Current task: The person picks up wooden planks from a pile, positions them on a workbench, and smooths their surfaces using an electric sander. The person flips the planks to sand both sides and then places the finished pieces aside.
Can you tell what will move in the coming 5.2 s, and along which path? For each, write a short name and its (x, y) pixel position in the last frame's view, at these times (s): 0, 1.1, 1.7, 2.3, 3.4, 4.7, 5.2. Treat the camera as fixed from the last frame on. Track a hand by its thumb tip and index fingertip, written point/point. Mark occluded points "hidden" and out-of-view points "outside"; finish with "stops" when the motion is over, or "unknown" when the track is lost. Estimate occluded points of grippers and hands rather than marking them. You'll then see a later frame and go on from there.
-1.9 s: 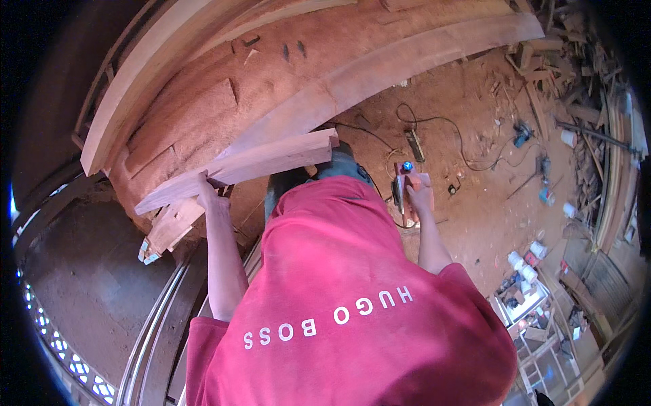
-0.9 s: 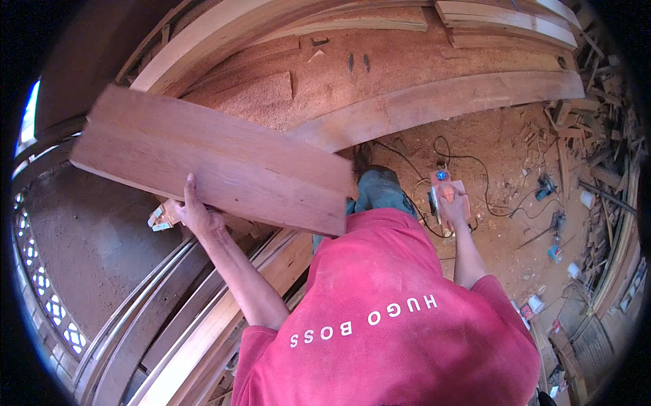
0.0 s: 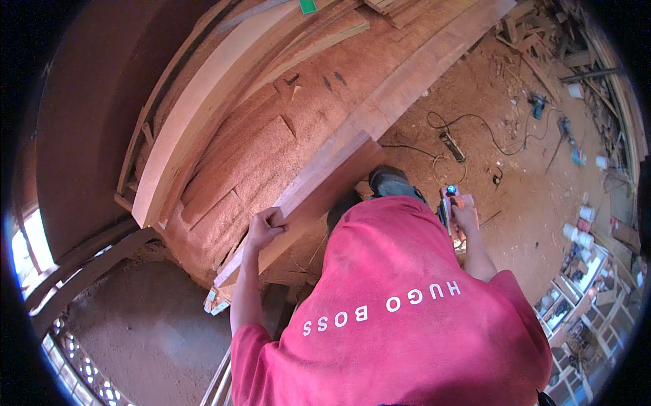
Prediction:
wide notched wooden plank: (298, 203) (284, 211) (283, 210) (289, 224) (268, 321) (264, 310) (264, 311)
orange electric planer with blue knob: (458, 213) (429, 140) (398, 86) (394, 80) stops
left hand: (285, 228)/(279, 213) (294, 239)/(286, 246) (330, 193)/(334, 184) (334, 212)/(334, 197) (317, 349)/(296, 345) (319, 356)/(299, 348) (318, 357)/(298, 347)
right hand: (453, 208)/(461, 205) (438, 152)/(440, 133) (414, 90)/(407, 75) (416, 72)/(400, 66) stops

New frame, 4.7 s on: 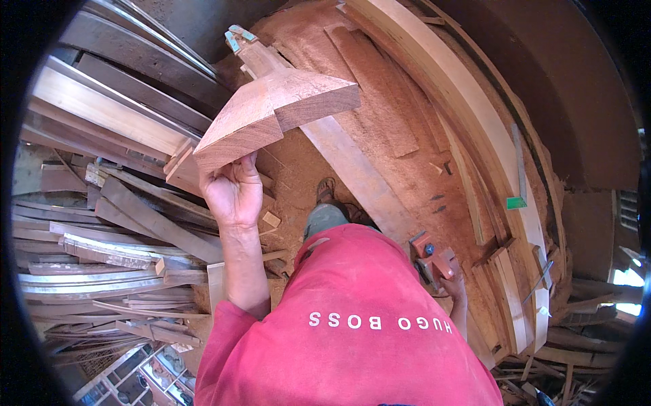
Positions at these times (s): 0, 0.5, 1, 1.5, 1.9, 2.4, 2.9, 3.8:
wide notched wooden plank: (273, 101) (273, 103) (273, 105) (289, 134) (307, 161) (308, 94) (297, 95) (297, 95)
orange electric planer with blue knob: (434, 263) (435, 261) (437, 262) (436, 262) (437, 264) (438, 262) (432, 259) (362, 159)
left hand: (203, 156)/(216, 133) (202, 156)/(219, 132) (206, 157)/(220, 136) (224, 174)/(250, 160) (299, 211)/(306, 210) (298, 137)/(304, 139) (295, 173)/(290, 173) (357, 170)/(371, 155)
right hand: (441, 280)/(446, 267) (442, 280)/(447, 267) (442, 280)/(445, 270) (443, 281)/(449, 266) (444, 284)/(450, 272) (437, 277)/(448, 270) (429, 274)/(437, 268) (365, 171)/(361, 170)

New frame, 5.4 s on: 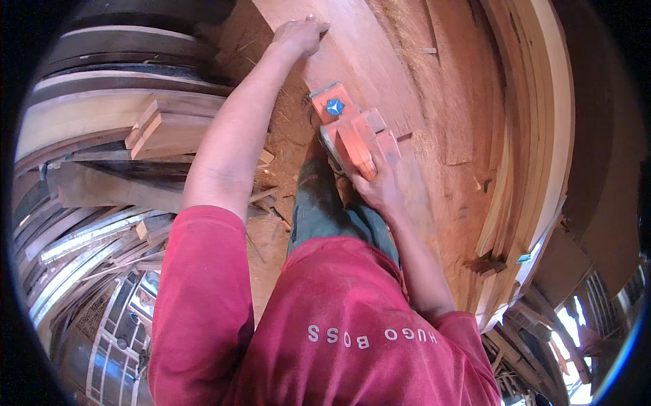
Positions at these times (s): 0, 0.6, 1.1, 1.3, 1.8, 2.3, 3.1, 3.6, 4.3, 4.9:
orange electric planer with blue knob: (353, 137) (323, 76) (292, 29) (277, 7) outside outside (394, 175) (359, 88) outside outside
left hand: (315, 39)/(327, 24) (326, 132)/(332, 126) (354, 139)/(344, 133) (354, 137)/(343, 134) (361, 148)/(347, 141) (361, 145)/(347, 140) (302, 112)/(326, 114) (310, 119)/(330, 120) (337, 124)/(335, 128) (321, 104)/(325, 108)
right hand: (357, 171)/(362, 157) (325, 100)/(331, 91) (293, 42)/(302, 35) (274, 13)/(284, 10) outside outside (397, 214)/(402, 203) (364, 119)/(368, 103) outside outside

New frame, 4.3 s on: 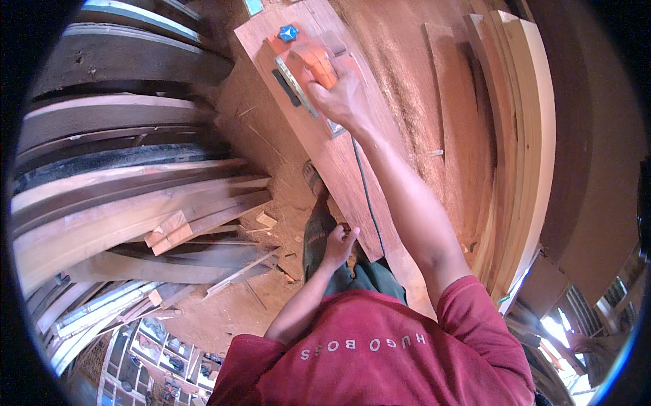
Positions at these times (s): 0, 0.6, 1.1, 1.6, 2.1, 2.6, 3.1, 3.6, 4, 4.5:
orange electric planer with blue knob: (313, 73) (321, 69) (410, 257) (400, 212) (355, 109) (311, 39) (418, 209) (417, 225) (399, 145) (358, 52)
left hand: (358, 231)/(353, 230) (345, 218)/(345, 215) (285, 133)/(291, 131) (291, 137)/(299, 135) (297, 140)/(303, 139) (304, 143)/(313, 143) (293, 136)/(295, 144) (293, 137)/(295, 144) (295, 137)/(298, 145) (297, 137)/(301, 145)
right hand: (311, 84)/(318, 68) (291, 38)/(302, 29) (412, 288)/(415, 276) (403, 243)/(404, 232) (356, 120)/(361, 116) outside (421, 242)/(423, 229) (422, 257)/(424, 247) (401, 170)/(402, 156) (352, 53)/(364, 57)

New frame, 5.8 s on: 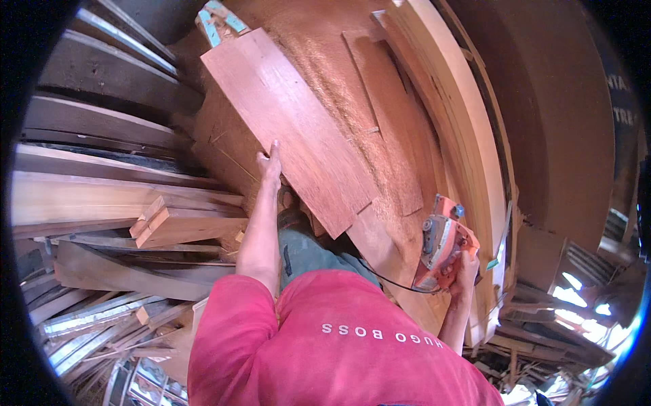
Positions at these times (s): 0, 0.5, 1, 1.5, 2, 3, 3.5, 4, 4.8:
wide notched wooden plank: (293, 127) (300, 155) (298, 137) (318, 132) (307, 159) (300, 159) (311, 130) (300, 109) (301, 141)
orange electric planer with blue knob: (446, 246) (457, 295) (450, 308) (440, 320) (445, 316) (467, 285) (461, 274) (460, 277) (459, 271)
left hand: (277, 141)/(273, 151) (308, 155)/(281, 153) (317, 123)/(289, 114) (372, 141)/(358, 133) (373, 168)/(361, 156) (323, 229)/(326, 221) (318, 281)/(327, 246) (291, 272)/(314, 235) (319, 221)/(322, 219)
right hand: (460, 252)/(456, 252) (462, 307)/(460, 308) (446, 325)/(447, 323) (442, 333)/(442, 330) (449, 335)/(447, 336) (473, 298)/(471, 298) (469, 286)/(470, 286) (469, 287)/(469, 285) (464, 282)/(461, 286)

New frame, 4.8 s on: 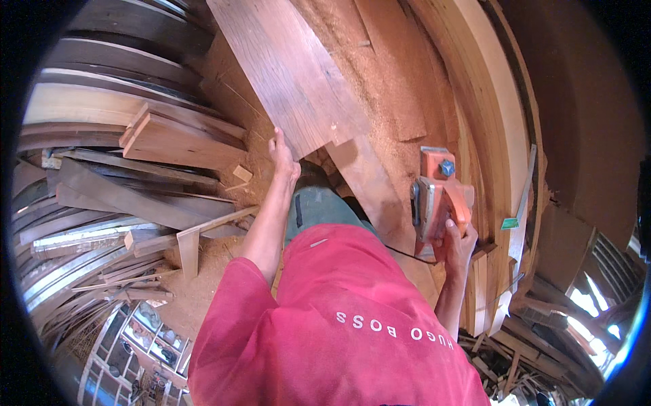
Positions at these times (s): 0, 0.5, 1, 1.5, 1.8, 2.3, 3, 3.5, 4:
orange electric planer with blue knob: (441, 201) (335, 140) (333, 143) (281, 58) (256, 18) outside (304, 110) (315, 124) (269, 48)
left hand: (274, 129)/(283, 131) (258, 113)/(259, 114) (263, 101)/(254, 96) (264, 109)/(256, 104) (267, 113)/(264, 110) (268, 110)/(262, 105) (254, 100)/(249, 98) (257, 102)/(248, 98) (259, 107)/(252, 101)
right hand: (448, 218)/(446, 227) (349, 157)/(351, 158) (338, 168)/(343, 166) (280, 67)/(288, 75) (252, 19)/(262, 28) outside (311, 121)/(315, 126) (319, 139)/(323, 147) (266, 45)/(274, 57)

